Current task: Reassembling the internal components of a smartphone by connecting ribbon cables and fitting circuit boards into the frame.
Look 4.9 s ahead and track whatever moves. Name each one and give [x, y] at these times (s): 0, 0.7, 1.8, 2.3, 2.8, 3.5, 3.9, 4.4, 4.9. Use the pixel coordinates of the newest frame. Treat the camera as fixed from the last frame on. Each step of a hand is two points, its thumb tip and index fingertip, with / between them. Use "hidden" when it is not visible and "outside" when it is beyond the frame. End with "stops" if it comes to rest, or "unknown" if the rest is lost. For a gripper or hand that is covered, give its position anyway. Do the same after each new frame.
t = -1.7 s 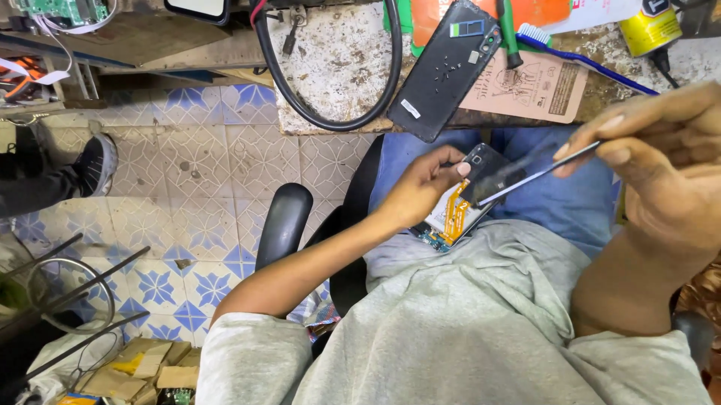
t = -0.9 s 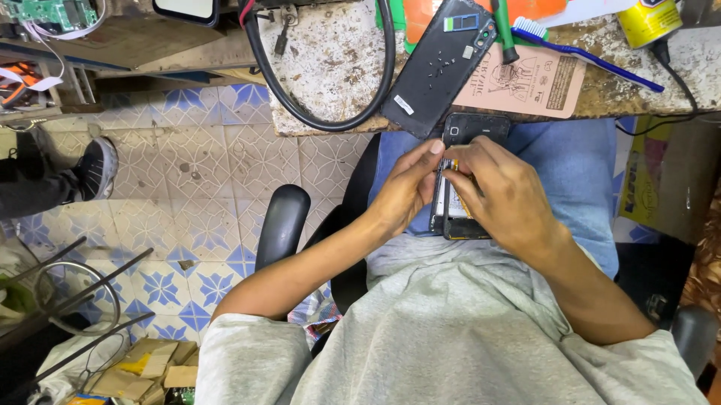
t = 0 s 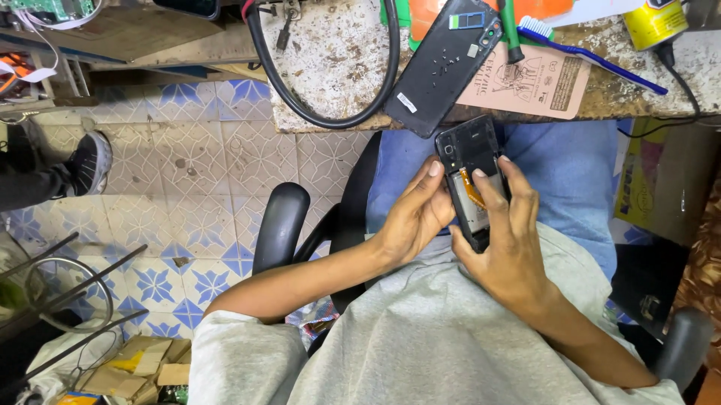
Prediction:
opened smartphone body with orange ribbon cables: [478, 182] [501, 202] [498, 203] [506, 207] [496, 212] [494, 212] [499, 206] [509, 206] [505, 206]
black plastic phone midframe: [475, 178] [501, 199] [498, 202] [506, 206] [497, 211] [494, 211] [499, 205] [508, 205] [505, 206]
tiny dark side button: hidden hidden hidden hidden hidden hidden [510, 182] [502, 202] [496, 203]
left hand: [438, 162]/[472, 147] [472, 187]/[475, 178] [485, 202]/[487, 196] [488, 203]/[490, 196] [482, 205]/[486, 201] [479, 205]/[485, 199] [484, 200]/[491, 200] [492, 198]/[503, 193] [493, 196]/[501, 193]
right hand: [455, 225]/[478, 175] [498, 249]/[498, 185] [499, 232]/[483, 180] [456, 84]/[458, 80] [435, 73]/[450, 77] [465, 62]/[470, 70] [512, 177]/[510, 172] [504, 202]/[511, 198] [501, 203]/[505, 199]

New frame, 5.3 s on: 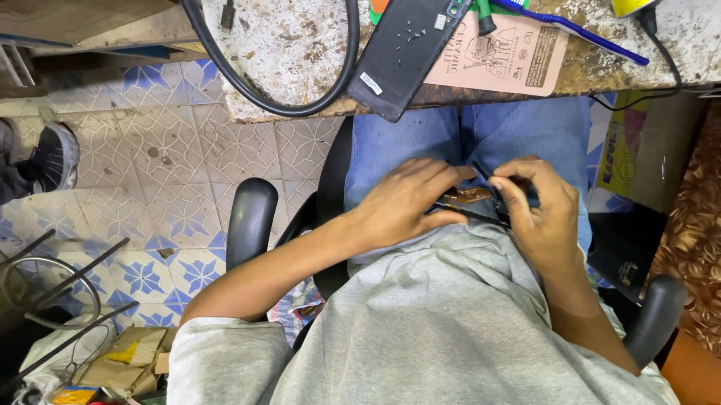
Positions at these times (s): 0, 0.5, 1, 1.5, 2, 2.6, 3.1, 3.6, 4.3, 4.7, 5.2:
opened smartphone body with orange ribbon cables: [465, 205] [465, 205] [441, 211] stops
black plastic phone midframe: [490, 189] [529, 177] [475, 222] [468, 216] [459, 208] [455, 206] [449, 203] [447, 206] [453, 205] [455, 206] [448, 210]
left hand: [469, 221]/[472, 174] [441, 210]/[462, 187] [460, 211]/[467, 175] [455, 198]/[457, 189] [439, 175]/[442, 171] [434, 173]/[436, 168] [435, 174]/[436, 169] [436, 179]/[439, 173] [442, 180]/[441, 171] [448, 188]/[450, 173] [440, 188]/[443, 174]
right hand: [494, 177]/[499, 171] [540, 165]/[547, 167] [481, 204]/[473, 200] [471, 185]/[473, 177] [451, 188]/[451, 184] [447, 177]/[453, 169] [441, 179]/[447, 174] [445, 179]/[446, 174] [447, 176]/[449, 169] [453, 178]/[452, 173] [453, 185]/[449, 179]

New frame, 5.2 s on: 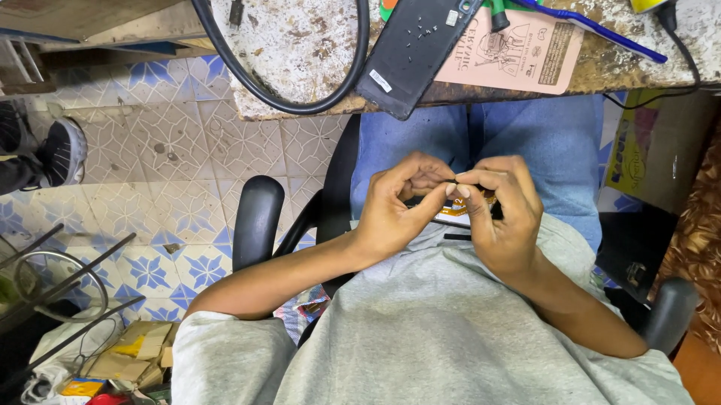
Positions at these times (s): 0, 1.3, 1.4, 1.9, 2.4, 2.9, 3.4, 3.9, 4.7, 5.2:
left hand: [452, 186]/[455, 171] [454, 187]/[463, 179] [455, 188]/[463, 179] [454, 190]/[463, 183] [452, 186]/[457, 171] [448, 180]/[452, 167] [447, 176]/[451, 161] [442, 166]/[446, 147] [441, 170]/[443, 147] [420, 149]/[436, 134]
right hand: [465, 183]/[461, 177] [466, 182]/[466, 181] [465, 183]/[466, 181] [466, 181]/[466, 181] [464, 182]/[466, 176] [457, 188]/[466, 172] [498, 184]/[445, 186] [480, 183]/[419, 196] [470, 185]/[415, 190] [474, 227]/[461, 169]

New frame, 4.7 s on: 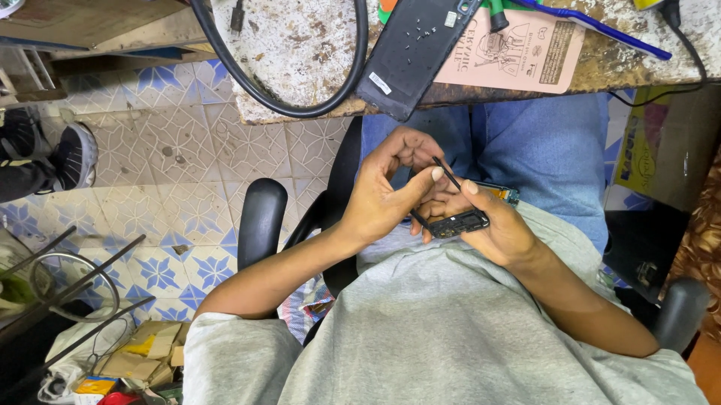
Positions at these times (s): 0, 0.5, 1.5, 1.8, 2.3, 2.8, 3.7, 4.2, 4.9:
opened smartphone body with orange ribbon cables: [479, 192] [479, 192] [448, 203] [448, 203] [447, 203] [455, 177] [464, 168] [462, 162] [457, 157]
black plastic phone midframe: [444, 201] [458, 195] [445, 199] [445, 199] [446, 199] [453, 172] [460, 162] [459, 157] [454, 149]
left hand: [437, 168]/[440, 146] [417, 148]/[432, 133] [421, 157]/[436, 145] [432, 180]/[428, 158] [428, 182]/[406, 159] [440, 166]/[432, 132] [432, 171]/[445, 138] [434, 162]/[444, 131] [431, 158]/[444, 145]
right hand: [468, 184]/[413, 189] [472, 226]/[460, 167] [452, 230]/[463, 186] [453, 228]/[459, 183] [451, 229]/[456, 183] [458, 210]/[472, 152] [470, 206]/[498, 150] [465, 198]/[494, 141] [435, 201]/[499, 128]

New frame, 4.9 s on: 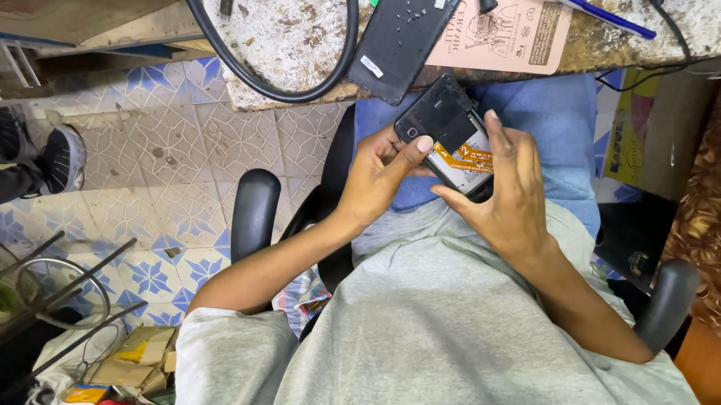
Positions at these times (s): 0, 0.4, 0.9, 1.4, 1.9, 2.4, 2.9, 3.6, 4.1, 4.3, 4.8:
opened smartphone body with orange ribbon cables: [453, 141] [452, 139] [453, 133] [456, 133] [458, 137] [460, 170] [464, 190] [465, 189] [465, 188] [453, 164] [435, 137]
black plastic phone midframe: [449, 134] [448, 132] [449, 127] [452, 126] [454, 130] [458, 162] [465, 183] [466, 181] [466, 180] [453, 156] [432, 129]
left hand: [428, 142]/[439, 130] [425, 139]/[433, 122] [418, 132]/[422, 132] [419, 131]/[422, 132] [417, 134]/[421, 133] [445, 150]/[450, 143] [451, 171]/[462, 160] [447, 165]/[455, 167] [444, 161]/[452, 161] [423, 141]/[431, 141] [398, 120]/[408, 127]
right hand: [431, 188]/[494, 112] [439, 193]/[501, 110] [525, 170]/[510, 134] [498, 176]/[489, 179] [504, 180]/[495, 175] [509, 149]/[509, 119] [488, 145]/[481, 137] [493, 142]/[486, 140] [512, 141]/[487, 144] [548, 156]/[496, 128] [481, 173]/[480, 206]

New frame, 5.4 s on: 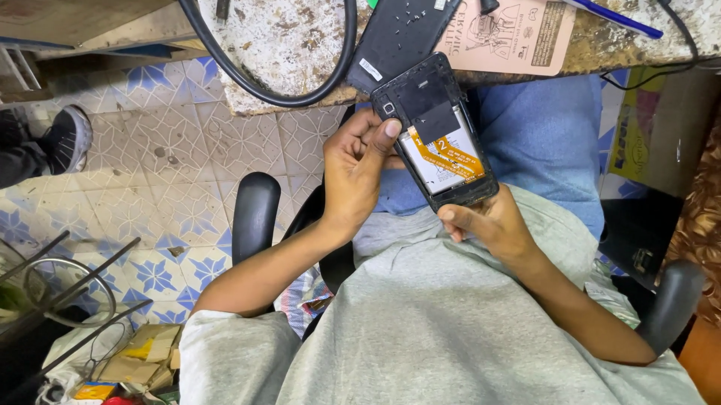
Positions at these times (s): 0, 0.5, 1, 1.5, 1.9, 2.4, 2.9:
opened smartphone body with orange ribbon cables: [435, 134] [437, 133] [438, 129] [426, 125] stops
black plastic phone midframe: [431, 126] [434, 125] [435, 121] [422, 117] stops
left hand: [392, 121]/[402, 126] [397, 126]/[407, 129] [394, 118]/[409, 129] [391, 124]/[409, 142] [391, 120]/[412, 136] [400, 131]/[413, 151] [396, 130]/[410, 153]
right hand: [439, 208]/[449, 225] [432, 200]/[431, 223] [431, 200]/[432, 224] [456, 189]/[443, 207] [459, 180]/[453, 195] [458, 182]/[454, 194] [478, 174]/[472, 187]

